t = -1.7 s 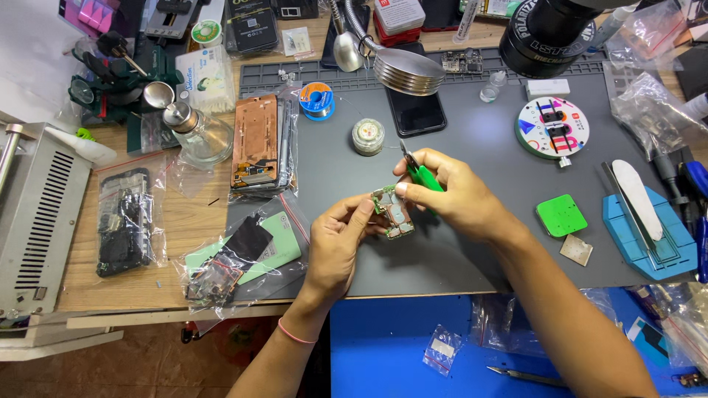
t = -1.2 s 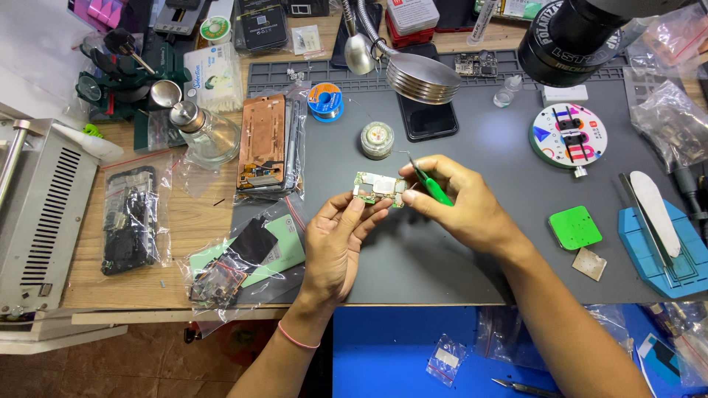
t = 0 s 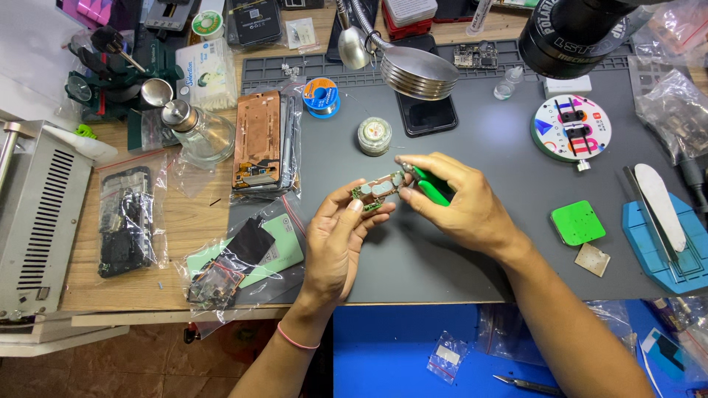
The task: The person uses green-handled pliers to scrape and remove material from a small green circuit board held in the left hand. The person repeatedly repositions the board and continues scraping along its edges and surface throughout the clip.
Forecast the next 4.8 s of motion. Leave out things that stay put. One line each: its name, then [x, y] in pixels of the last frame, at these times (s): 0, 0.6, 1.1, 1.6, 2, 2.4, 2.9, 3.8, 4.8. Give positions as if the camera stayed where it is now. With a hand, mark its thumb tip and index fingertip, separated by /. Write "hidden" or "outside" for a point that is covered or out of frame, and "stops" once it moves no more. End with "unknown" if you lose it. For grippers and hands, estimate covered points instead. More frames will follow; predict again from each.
small green circuit board: [378, 191] [361, 179] [365, 179] [369, 179] stops
green-handled pliers: [425, 184] [409, 197] stops
left hand: [357, 204]/[364, 181] [357, 203]/[345, 188] [360, 203]/[351, 186] [360, 204]/[352, 188] stops
right hand: [403, 192]/[398, 159] [401, 205]/[399, 178] [401, 205]/[401, 182] [399, 204]/[403, 182] stops

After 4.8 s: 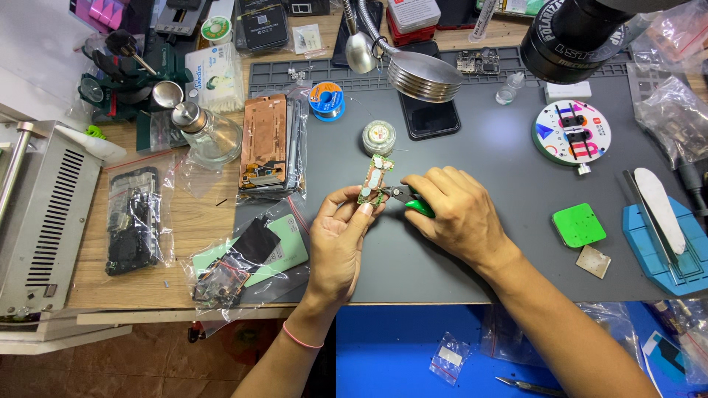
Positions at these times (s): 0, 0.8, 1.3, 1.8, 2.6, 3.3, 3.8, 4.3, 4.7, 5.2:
left hand: [368, 206]/[360, 189] [369, 203]/[363, 186] [369, 204]/[363, 186] [367, 203]/[362, 185] [355, 199]/[358, 181] [361, 201]/[361, 184] [364, 202]/[362, 184] stops

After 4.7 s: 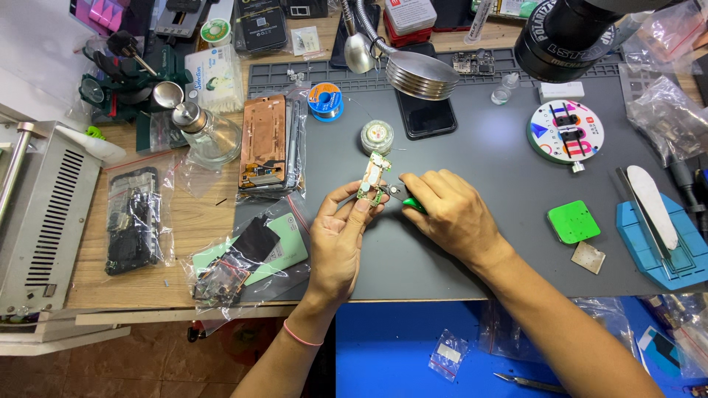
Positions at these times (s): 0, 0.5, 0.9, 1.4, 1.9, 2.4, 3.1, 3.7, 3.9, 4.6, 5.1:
small green circuit board: [374, 179] [374, 179] [373, 181] [370, 179] [375, 181] [382, 198] [387, 205] stops
green-handled pliers: [409, 197] [410, 198] [410, 199] [410, 198] [411, 195] [434, 201] [445, 211] [432, 225] stops
left hand: [365, 200]/[363, 183] [367, 201]/[364, 182] [363, 199]/[363, 181] [349, 196]/[355, 179] [356, 196]/[362, 179] [348, 193]/[370, 185] [392, 223]/[378, 187] [400, 227]/[382, 188] stops
right hand: [400, 199]/[407, 181] [402, 201]/[408, 183] [404, 199]/[408, 185] [403, 198]/[407, 183] [403, 193]/[411, 173] [402, 220]/[408, 174] [432, 232]/[418, 169] [430, 229]/[420, 196] [426, 229]/[420, 199] [433, 215]/[420, 202] [433, 217]/[419, 204]

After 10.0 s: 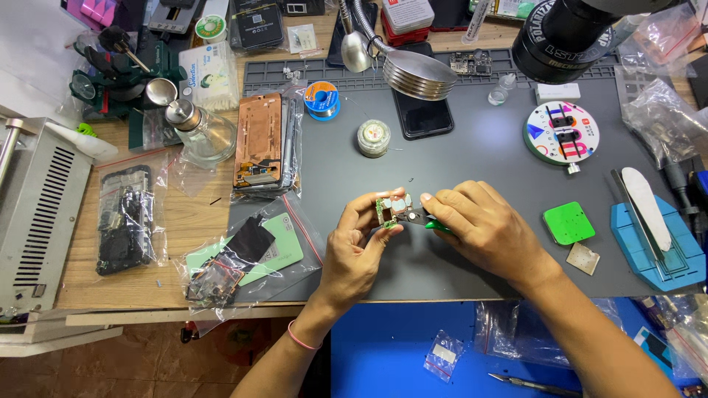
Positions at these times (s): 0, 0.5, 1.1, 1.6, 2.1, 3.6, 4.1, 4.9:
left hand: [403, 226]/[391, 192] [401, 227]/[392, 192] [401, 227]/[395, 192] [386, 220]/[394, 187] [377, 214]/[394, 183] [385, 219]/[393, 185] stops

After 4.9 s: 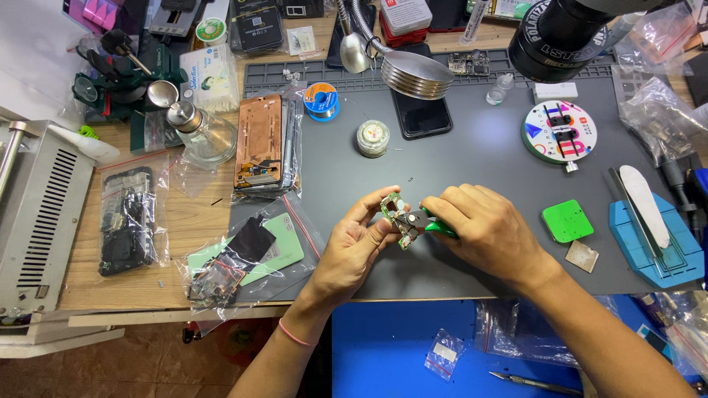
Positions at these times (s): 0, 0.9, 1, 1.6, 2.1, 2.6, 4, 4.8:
small green circuit board: [399, 219] [398, 217] [399, 217] [400, 218] [400, 217] [398, 215] [389, 197] [376, 200]
left hand: [388, 219]/[394, 186] [385, 217]/[393, 186] [386, 218]/[392, 187] [388, 218]/[395, 186] [390, 219]/[393, 186] [389, 218]/[392, 185] [371, 207]/[370, 183] [376, 210]/[370, 188]
right hand: [428, 217]/[428, 205] [431, 224]/[424, 205] [430, 222]/[424, 206] [428, 228]/[425, 208] [428, 222]/[428, 208] [431, 221]/[429, 206] [420, 223]/[422, 200] [423, 214]/[421, 190]

